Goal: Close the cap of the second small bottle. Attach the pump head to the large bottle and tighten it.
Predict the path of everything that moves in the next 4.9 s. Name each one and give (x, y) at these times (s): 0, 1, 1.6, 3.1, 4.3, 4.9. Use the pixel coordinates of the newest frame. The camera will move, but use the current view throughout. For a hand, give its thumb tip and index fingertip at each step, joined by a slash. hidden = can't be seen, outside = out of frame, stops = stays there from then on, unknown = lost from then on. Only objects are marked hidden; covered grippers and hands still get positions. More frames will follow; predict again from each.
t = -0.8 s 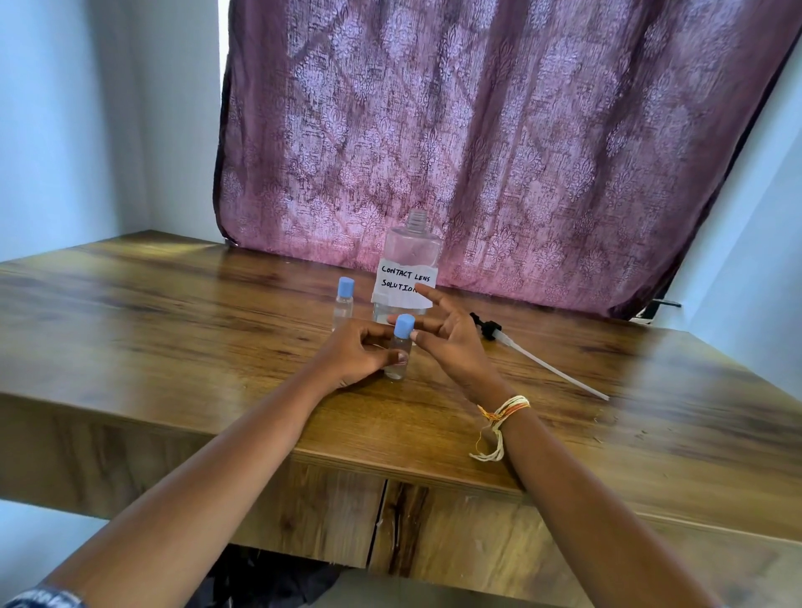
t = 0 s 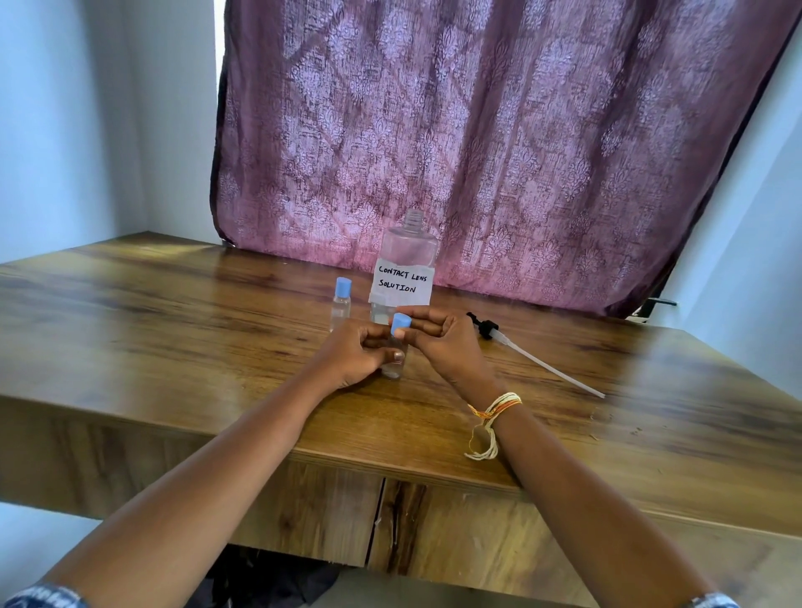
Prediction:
small clear bottle with blue cap: (396, 346) (297, 312) stops
black pump head with tube: (487, 330) (487, 330) (487, 330) (480, 235) outside (437, 134)
large clear bottle labeled contact lens solution: (405, 270) (405, 270) (405, 270) (409, 281) (414, 292) (412, 296)
left hand: (401, 357)/(409, 340) (291, 330)/(291, 321) (313, 349)/(312, 340) (453, 242)/(422, 240) (465, 247)/(425, 249) (459, 252)/(424, 251)
right hand: (398, 336)/(400, 314) (292, 333)/(303, 332) (330, 361)/(333, 343) (471, 234)/(475, 239) (478, 3)/(482, 13) (423, 149)/(428, 143)

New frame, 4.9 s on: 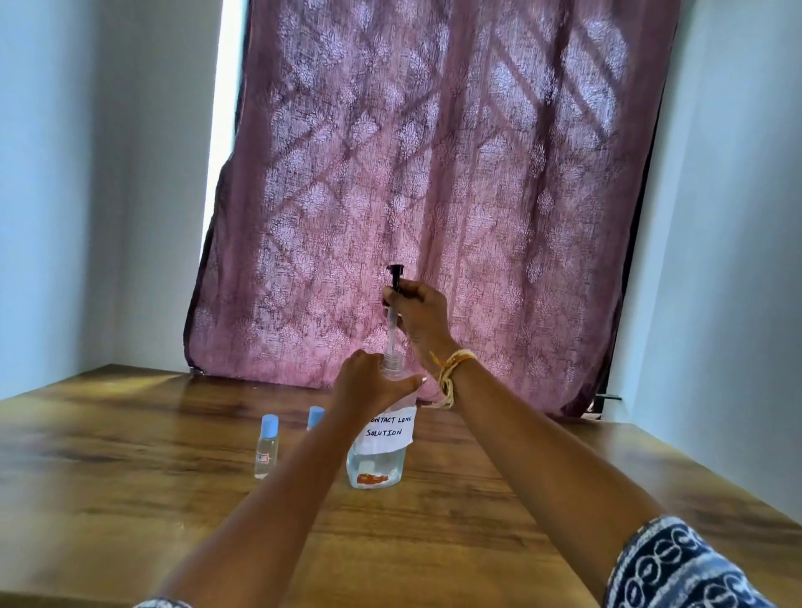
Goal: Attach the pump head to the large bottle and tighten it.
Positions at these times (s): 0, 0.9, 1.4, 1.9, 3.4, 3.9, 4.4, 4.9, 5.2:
black pump head with tube: (395, 290) (393, 339) (394, 338) (392, 339) (394, 345) stops
left hand: (421, 379)/(390, 378) (409, 384)/(390, 367) (408, 384)/(382, 363) (408, 385)/(379, 362) (405, 390)/(384, 371) stops
right hand: (385, 297)/(388, 294) (388, 350)/(383, 338) (379, 352)/(383, 340) (385, 357)/(391, 341) (395, 354)/(392, 339) (398, 353)/(388, 340) (384, 360)/(386, 341) (398, 359)/(392, 344) (394, 360)/(386, 343)

